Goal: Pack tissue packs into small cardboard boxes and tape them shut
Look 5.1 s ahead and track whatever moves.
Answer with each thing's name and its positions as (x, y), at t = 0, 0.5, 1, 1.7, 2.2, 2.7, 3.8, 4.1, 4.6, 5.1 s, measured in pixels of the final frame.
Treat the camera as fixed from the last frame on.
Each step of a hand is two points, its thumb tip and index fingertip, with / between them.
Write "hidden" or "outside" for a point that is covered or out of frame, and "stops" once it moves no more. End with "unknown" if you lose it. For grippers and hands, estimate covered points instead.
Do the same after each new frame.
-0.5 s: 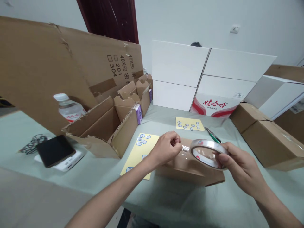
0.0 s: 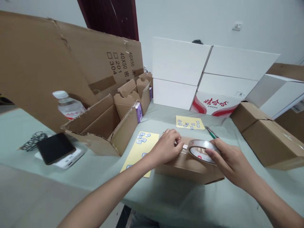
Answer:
roll of clear tape: (204, 152) (202, 153) (194, 152) (199, 151) (203, 149) (214, 153) (199, 136) (194, 128) (206, 140) (206, 140)
green utility knife: (212, 133) (212, 133) (212, 133) (212, 133) (212, 134) (200, 133) (208, 129) (207, 138) hidden hidden
small cardboard box: (189, 165) (189, 165) (189, 165) (189, 165) (189, 165) (189, 165) (189, 165) (189, 165) (189, 165) (197, 159)
left hand: (181, 143)/(179, 147) (178, 142)/(178, 147) (187, 164)/(185, 150) (198, 159)/(195, 141) (193, 147)/(196, 141) (204, 150)/(205, 143) (184, 125)/(188, 127) (187, 119)/(187, 127) (152, 138)/(159, 134) (157, 155)/(161, 153)
right hand: (206, 149)/(215, 157) (199, 149)/(214, 156) (190, 144)/(198, 149) (211, 147)/(197, 140) (212, 136)/(214, 134) (206, 133)/(196, 129) (210, 131)/(207, 129) (202, 134)/(204, 135) (203, 130)/(207, 135) (209, 138)/(213, 135)

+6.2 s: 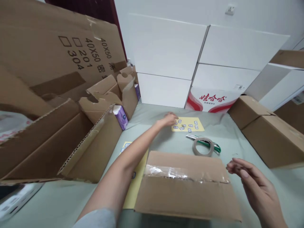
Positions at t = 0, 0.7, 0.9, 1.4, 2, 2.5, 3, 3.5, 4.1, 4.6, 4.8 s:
small cardboard box: (186, 184) (175, 175) (176, 175) (176, 187) outside (186, 163) stops
yellow sticker sheet: (134, 181) (134, 181) (134, 181) (134, 181) (134, 181) (134, 181) (128, 176) (130, 181) (133, 200) (124, 195) (122, 201)
small blue-and-white sticker: hidden hidden hidden hidden hidden hidden hidden hidden (128, 182) outside (193, 223)
left hand: (183, 119)/(183, 115) (159, 174)/(153, 154) (160, 171)/(152, 150) outside/(137, 177) outside/(196, 188) (158, 199)/(156, 178) (114, 185)/(112, 184) (125, 168)/(124, 163) (119, 209)/(127, 192) (115, 196)/(119, 186) (117, 192)/(110, 175)
right hand: (240, 170)/(233, 161) (226, 218)/(216, 194) (226, 222)/(217, 196) (214, 178)/(204, 170) outside/(248, 175) (199, 208)/(212, 195) (134, 219)/(134, 196) outside/(136, 216) (127, 182)/(130, 173) outside (200, 221)/(198, 227)

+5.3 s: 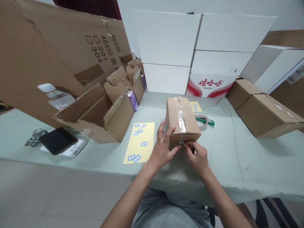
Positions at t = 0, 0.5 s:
right hand: (186, 144)/(184, 146) (195, 141)/(197, 139)

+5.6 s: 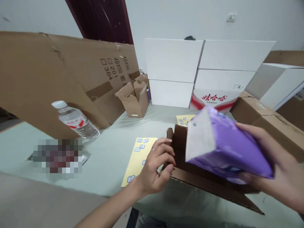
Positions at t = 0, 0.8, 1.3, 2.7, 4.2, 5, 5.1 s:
small cardboard box: (207, 166) (202, 162) hidden (182, 151) hidden (192, 159) (194, 159)
purple tissue pack: (226, 146) (190, 161) (190, 161) (190, 161) (190, 161) hidden hidden
left hand: (173, 165)/(176, 167) (171, 179)/(174, 181) (159, 161)/(162, 157) (156, 148)/(156, 139) unknown
right hand: (230, 170)/(229, 131) (222, 158)/(223, 137) unknown

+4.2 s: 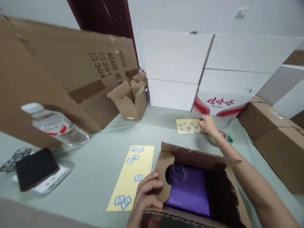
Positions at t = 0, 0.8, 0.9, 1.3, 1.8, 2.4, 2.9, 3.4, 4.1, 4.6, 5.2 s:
roll of clear tape: (218, 137) (218, 137) (218, 137) (219, 138) (252, 181) (204, 194) (185, 190) (194, 197) (178, 194) (176, 195) (183, 193)
right hand: (196, 121)/(196, 119) (240, 195)/(227, 182) (236, 169)/(226, 164) (222, 143)/(221, 143) outside/(299, 200) (249, 223)/(233, 195) (217, 192)/(206, 190) (217, 191)/(219, 197) (217, 176)/(225, 182) (211, 170)/(214, 177) (194, 175)/(198, 156)

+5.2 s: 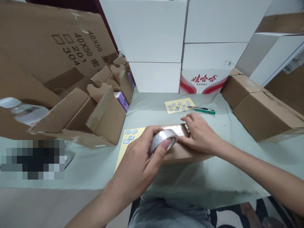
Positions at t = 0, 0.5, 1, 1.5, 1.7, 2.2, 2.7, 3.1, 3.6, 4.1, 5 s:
roll of clear tape: (163, 142) (161, 141) (160, 142) (159, 136) (161, 137) (138, 121) (141, 115) (150, 123) (147, 127) stops
green utility knife: (203, 110) (203, 110) (201, 110) (208, 130) (203, 141) (219, 116) (195, 135) stops
small cardboard box: (181, 146) (181, 146) (181, 146) (181, 146) (181, 146) (181, 146) (181, 146) (187, 142) (178, 157) (176, 140) (176, 140)
left hand: (167, 140)/(166, 135) (158, 147)/(158, 149) (155, 148)/(157, 143) (152, 143)/(156, 138) (153, 143)/(156, 139) (127, 127)/(141, 136) (129, 113)/(137, 125) (148, 118)/(145, 114) (157, 185)/(147, 162) (128, 156)/(118, 149) (133, 163)/(130, 152)
right hand: (176, 136)/(181, 123) (199, 113)/(196, 107) (204, 113)/(205, 108) (219, 137)/(211, 127) (212, 148)/(202, 137) (219, 125)/(216, 119) (210, 123)/(208, 117) (210, 153)/(199, 144) (201, 140)/(191, 131) (169, 207)/(153, 200) (139, 151)/(137, 150)

